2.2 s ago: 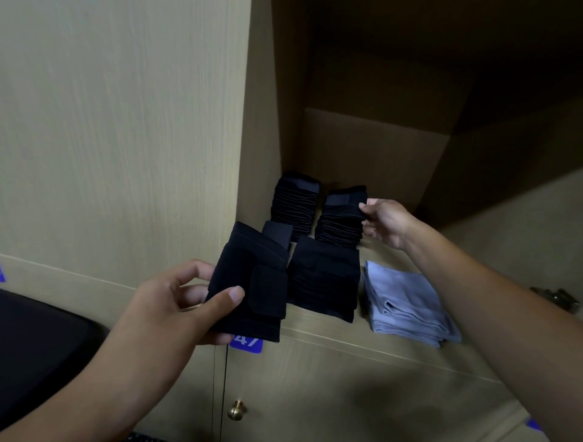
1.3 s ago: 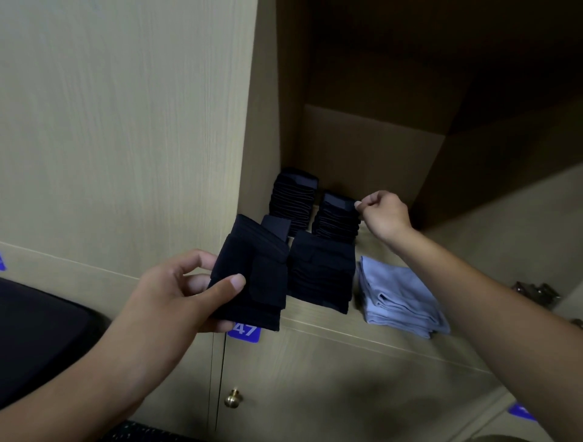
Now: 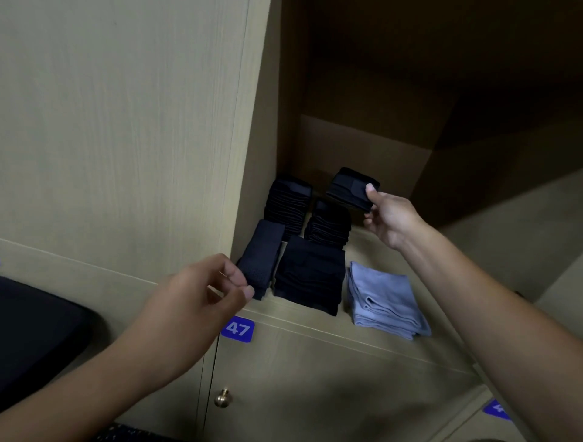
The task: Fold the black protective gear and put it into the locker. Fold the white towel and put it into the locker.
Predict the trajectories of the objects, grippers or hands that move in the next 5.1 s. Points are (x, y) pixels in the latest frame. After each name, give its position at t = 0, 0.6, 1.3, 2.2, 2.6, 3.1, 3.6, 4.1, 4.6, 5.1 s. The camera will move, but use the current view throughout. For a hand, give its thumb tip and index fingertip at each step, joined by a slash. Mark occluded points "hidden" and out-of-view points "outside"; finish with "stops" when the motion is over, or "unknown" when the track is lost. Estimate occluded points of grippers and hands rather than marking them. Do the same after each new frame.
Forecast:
folded black wrist wrap: (352, 189) (336, 203) (330, 209) hidden hidden hidden hidden hidden hidden (330, 209)
left hand: (252, 285)/(248, 287) (245, 297)/(242, 298) (244, 298)/(240, 299) (146, 292)/(132, 293) outside outside outside outside outside outside
right hand: (364, 188)/(362, 195) (349, 205)/(351, 207) (342, 205)/(353, 216) (236, 238)/(241, 243) (65, 321)/(81, 317) outside outside outside (1, 349)/(10, 341) (40, 331)/(26, 329)

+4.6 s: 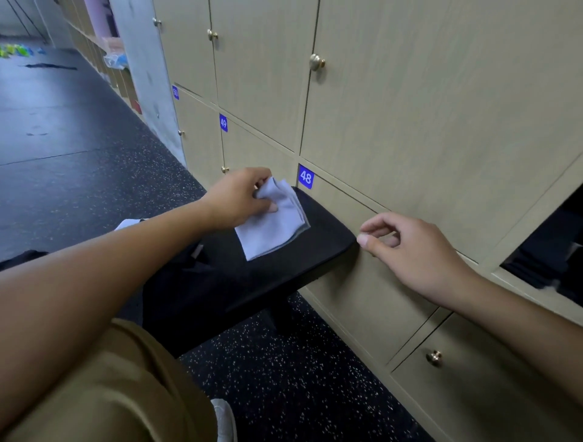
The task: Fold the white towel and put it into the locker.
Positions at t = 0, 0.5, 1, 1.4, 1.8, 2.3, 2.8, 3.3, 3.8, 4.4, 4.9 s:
folded white towel: (271, 219) (395, 236) (507, 266) outside outside outside outside outside outside stops
left hand: (273, 206)/(261, 198) (391, 223)/(381, 187) (467, 233)/(432, 236) (528, 257)/(492, 263) (525, 244)/(482, 250) outside (562, 324)/(561, 328) (545, 326)/(561, 331) (534, 324)/(540, 326) (496, 279)/(482, 280) (364, 226)/(357, 230)
right hand: (360, 235)/(361, 232) (400, 231)/(393, 226) (475, 257)/(464, 246) (539, 259)/(523, 252) outside/(563, 274) outside outside outside outside outside (475, 256)/(461, 248)

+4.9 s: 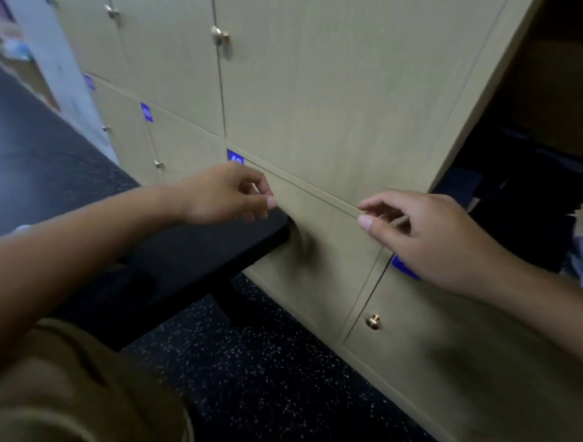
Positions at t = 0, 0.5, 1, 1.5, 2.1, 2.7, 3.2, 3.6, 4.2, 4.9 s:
black protective sleeve: hidden (96, 284) (100, 283) (168, 230) (234, 189) (259, 199) (302, 212) (325, 240) (373, 233) (426, 220)
left hand: (274, 203)/(268, 208) (136, 275)/(150, 260) (131, 270)/(135, 259) (182, 190)/(163, 184) (216, 153)/(231, 149) (246, 160)/(249, 150) (248, 156)/(275, 194) (281, 201)/(278, 217) (379, 206)/(354, 208) (403, 168)/(422, 200)
right hand: (363, 216)/(357, 211) (292, 236)/(289, 232) (278, 240)/(274, 237) (282, 231)/(279, 231) (261, 244)/(286, 193) (294, 211)/(275, 219) (373, 184)/(367, 193) (389, 217)/(384, 234) (389, 209)/(373, 236) (414, 220)/(406, 220)

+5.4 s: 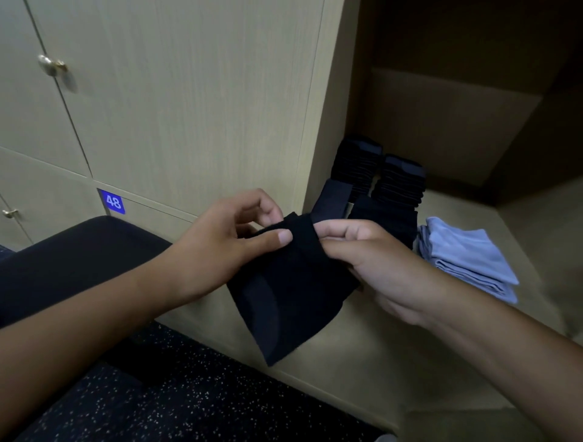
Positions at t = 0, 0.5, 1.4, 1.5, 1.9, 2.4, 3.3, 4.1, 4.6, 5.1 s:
black protective sleeve: (291, 287) (324, 258) (393, 199) (392, 202) (384, 214) (382, 222) stops
left hand: (290, 233)/(280, 232) (300, 213)/(290, 222) (312, 238)/(308, 232) (311, 241)/(308, 234) (310, 243)/(307, 238) (297, 245)/(295, 248) (126, 231)/(122, 234) outside outside (3, 254)/(4, 241)
right hand: (307, 245)/(291, 243) (336, 227)/(333, 222) (406, 181)/(397, 179) (403, 184)/(396, 182) (389, 198)/(398, 188) (356, 224)/(356, 201) (278, 224)/(270, 215) (121, 335)/(119, 296) (119, 337)/(117, 302) (109, 318)/(115, 280)

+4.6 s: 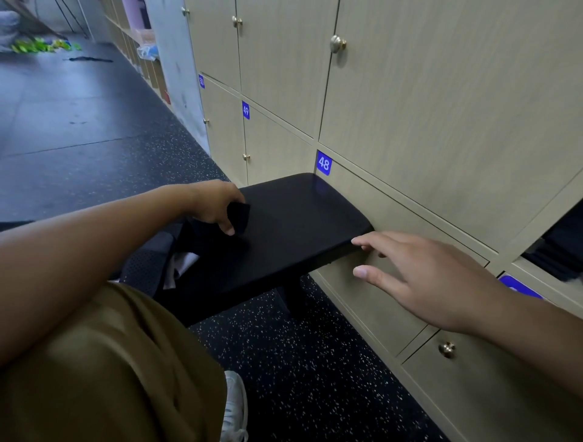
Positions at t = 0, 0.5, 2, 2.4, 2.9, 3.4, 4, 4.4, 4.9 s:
black protective sleeve: (219, 228) (285, 195) (432, 253) (458, 257) (511, 255) (544, 234) (574, 278) outside outside
left hand: (230, 233)/(238, 216) (298, 178)/(300, 169) (393, 217)/(392, 215) (456, 225)/(439, 222) (503, 195)/(481, 241) (488, 204)/(460, 203) (531, 243)/(523, 247) outside/(568, 226) outside
right hand: (358, 264)/(350, 238) (357, 246)/(355, 221) (477, 234)/(463, 251) (467, 220)/(454, 246) (504, 194)/(464, 235) (561, 230)/(543, 213) (564, 265)/(555, 243) outside outside

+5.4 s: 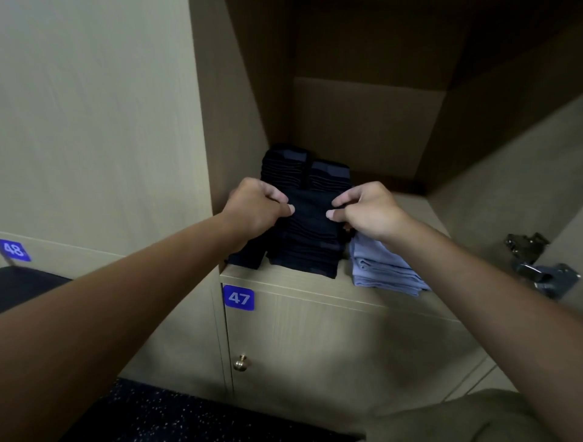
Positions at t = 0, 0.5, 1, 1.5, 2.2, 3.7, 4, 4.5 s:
black protective sleeve: (311, 215) (308, 217) (285, 241) stops
narrow black perforated band: hidden hidden hidden hidden outside (50, 392) (147, 300) (239, 203)
left hand: (295, 206)/(290, 203) (295, 217)/(288, 220) (223, 241)/(221, 243) outside outside (12, 338)/(2, 331) (42, 352)/(37, 353) (101, 346)/(94, 342)
right hand: (324, 214)/(330, 207) (319, 219)/(330, 221) (251, 207)/(261, 218) (102, 323)/(105, 292) outside (15, 373)/(46, 376) (145, 265)/(177, 275) (264, 185)/(270, 189)

